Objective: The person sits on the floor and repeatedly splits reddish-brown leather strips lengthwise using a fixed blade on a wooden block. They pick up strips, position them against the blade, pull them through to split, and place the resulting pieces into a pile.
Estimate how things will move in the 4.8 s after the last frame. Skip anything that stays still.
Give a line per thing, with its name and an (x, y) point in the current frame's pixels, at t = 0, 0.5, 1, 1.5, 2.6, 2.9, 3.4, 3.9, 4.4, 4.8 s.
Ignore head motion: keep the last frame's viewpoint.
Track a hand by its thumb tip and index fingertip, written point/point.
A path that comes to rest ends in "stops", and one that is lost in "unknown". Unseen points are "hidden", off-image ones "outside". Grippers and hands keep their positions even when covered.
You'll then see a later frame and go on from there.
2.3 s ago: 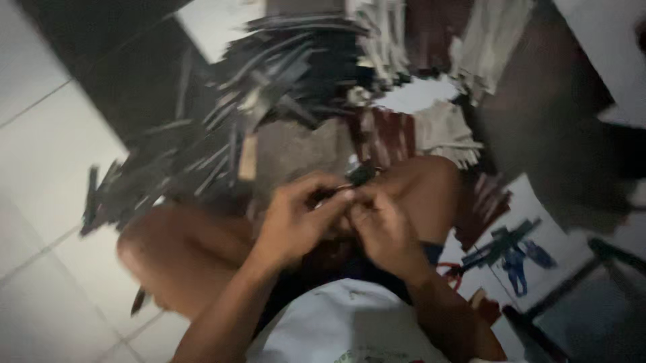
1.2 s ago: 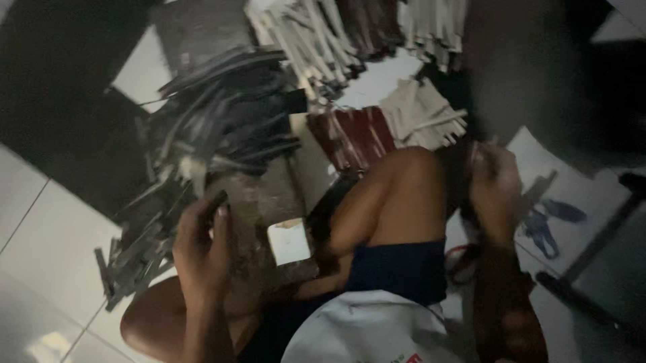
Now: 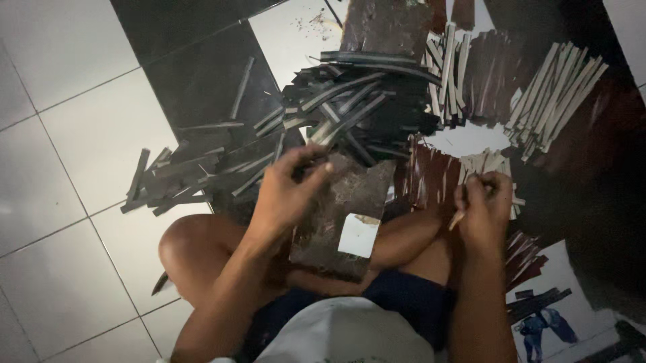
reddish-brown leather strip: (460, 212) (372, 245) (368, 216) (321, 204) stops
black strip: hidden (333, 223) (330, 226) (319, 215) hidden hidden hidden hidden hidden hidden
left hand: (328, 170)/(324, 157) (304, 213)/(290, 190) (304, 203)/(303, 186) (300, 198)/(298, 184) (302, 189)/(302, 177) (302, 197)/(309, 189) (297, 216)/(307, 194) (299, 207)/(306, 194) (299, 215)/(311, 191) (308, 230)/(322, 201)
right hand: (473, 181)/(481, 174) (357, 251)/(363, 244) (377, 224)/(371, 220) (332, 208)/(334, 205) (330, 213)/(337, 210) (331, 214)/(339, 207) (324, 203)/(334, 200) (341, 216)/(354, 211) stops

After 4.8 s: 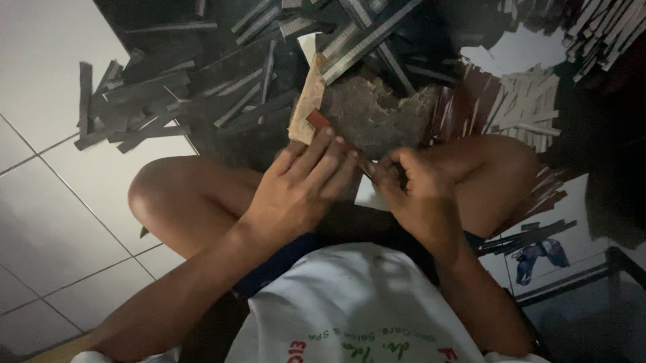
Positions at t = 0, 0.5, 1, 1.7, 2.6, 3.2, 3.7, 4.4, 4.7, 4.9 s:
reddish-brown leather strip: (348, 148) (354, 153) (354, 153) (356, 159) (342, 157) (326, 134) (331, 124) (335, 129) (333, 127) (329, 123)
left hand: (331, 185)/(351, 149) (336, 205)/(366, 163) (354, 196)/(380, 172) (346, 208)/(379, 175) (307, 172)/(326, 146) (298, 119)/(298, 102) (312, 123)/(308, 105) (314, 124)/(309, 113) (314, 121)/(308, 108) (313, 116)/(304, 105)
right hand: (377, 170)/(386, 166) (392, 188)/(400, 185) (391, 188)/(400, 188) (392, 211)/(389, 193) (357, 184)/(350, 166) (345, 164)/(338, 148) (346, 153)/(345, 134) (356, 156)/(348, 139) (362, 157)/(346, 137) (360, 154)/(336, 131)

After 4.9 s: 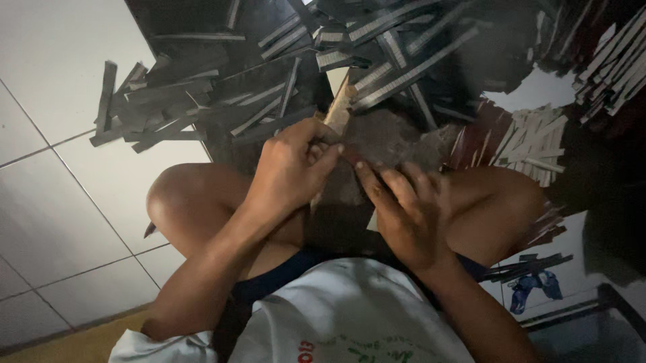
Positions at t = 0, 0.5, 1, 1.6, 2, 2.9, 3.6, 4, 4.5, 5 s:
reddish-brown leather strip: (353, 157) (346, 156) (368, 196) (426, 252) (438, 265) (556, 259) hidden hidden hidden hidden
reddish-brown leather strip: hidden hidden hidden hidden hidden hidden hidden (494, 127) (546, 154) (394, 208)
black strip: hidden hidden hidden hidden hidden hidden hidden (421, 86) (392, 221) (371, 189)
left hand: (339, 149)/(332, 138) (333, 152)/(332, 138) (349, 182)/(338, 146) (427, 254)/(407, 202) (442, 249)/(429, 207) (364, 183)/(361, 165) (378, 130)/(366, 101) (374, 143)/(361, 126) (358, 211)/(352, 188) (340, 163)/(333, 160)
right hand: (379, 188)/(360, 166) (369, 187)/(354, 159) (385, 210)/(394, 178) (434, 263)/(427, 253) (450, 290)/(446, 282) (544, 257)/(545, 249) (472, 120)/(487, 123) (473, 129)/(483, 128) (535, 171)/(544, 164) (387, 210)/(393, 198)

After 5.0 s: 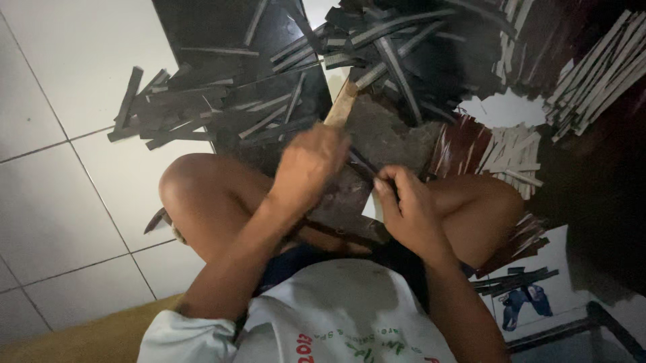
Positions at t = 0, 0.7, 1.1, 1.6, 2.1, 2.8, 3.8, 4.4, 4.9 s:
reddish-brown leather strip: (385, 183) (354, 158) (353, 156) (354, 157) (364, 167) (366, 168) (362, 162) stops
left hand: (338, 139)/(333, 137) (333, 150)/(330, 137) (338, 146)/(330, 133) (340, 145)/(328, 136) (336, 160)/(353, 158) (335, 187)/(358, 158) (335, 184)/(354, 153) (343, 181)/(362, 160) (356, 194)/(374, 169)
right hand: (378, 183)/(384, 175) (371, 168)/(375, 165) (366, 163)/(369, 163) (369, 163)/(373, 164) (380, 179)/(388, 181) (380, 180)/(388, 180) (380, 176)/(392, 172) (389, 185)/(399, 189) (386, 185)/(400, 187)

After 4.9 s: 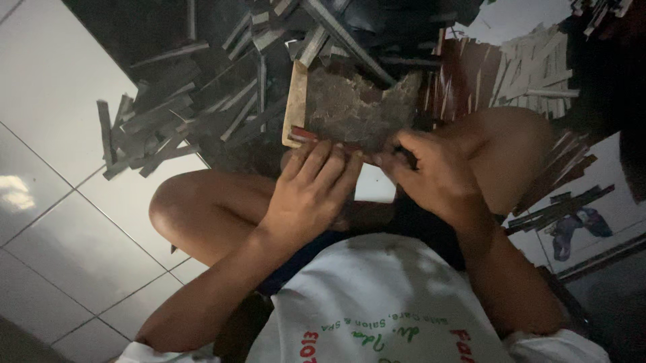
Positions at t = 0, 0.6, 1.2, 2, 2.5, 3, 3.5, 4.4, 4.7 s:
reddish-brown leather strip: (341, 145) (346, 149) (348, 148) (351, 159) (387, 167) (446, 215) (576, 200) hidden hidden
left hand: (345, 182)/(357, 150) (357, 182)/(372, 155) (361, 187)/(380, 155) (360, 196)/(379, 168) (411, 218)/(403, 194) (438, 182)/(434, 175) (447, 204)/(442, 173) (328, 107)/(325, 86) (326, 43)/(315, 2)
right hand: (379, 160)/(396, 158) (397, 167)/(404, 161) (410, 160)/(414, 150) (405, 180)/(408, 155) (425, 205)/(417, 197) (456, 249)/(451, 243) (558, 217)/(555, 211) (460, 49)/(464, 41) (458, 27)/(462, 36)

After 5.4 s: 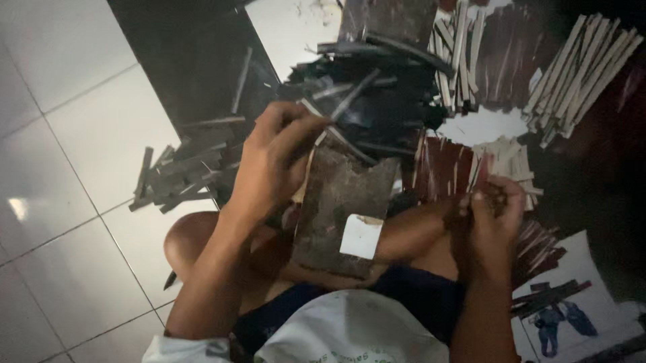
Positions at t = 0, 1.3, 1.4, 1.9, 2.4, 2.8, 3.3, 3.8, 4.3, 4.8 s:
reddish-brown leather strip: (483, 176) (316, 200) (319, 200) (326, 204) (332, 206) (326, 203) (327, 204) (332, 204) stops
black strip: (350, 99) (315, 206) hidden hidden hidden hidden hidden hidden hidden hidden
left hand: (312, 150)/(323, 124) (296, 199)/(293, 188) (299, 198)/(294, 188) (306, 200)/(305, 187) (308, 221)/(317, 199) (300, 225)/(311, 199) (309, 226)/(316, 197) (312, 228)/(328, 202) (333, 238)/(343, 207) (342, 243)/(357, 215)
right hand: (477, 194)/(488, 185) (334, 205)/(334, 206) (337, 205)/(337, 204) (350, 214)/(357, 212) (347, 213)/(355, 211) (334, 207)/(345, 200) (348, 213)/(356, 207) (362, 218)/(369, 212) (362, 220)/(375, 215) (373, 227)/(380, 221)

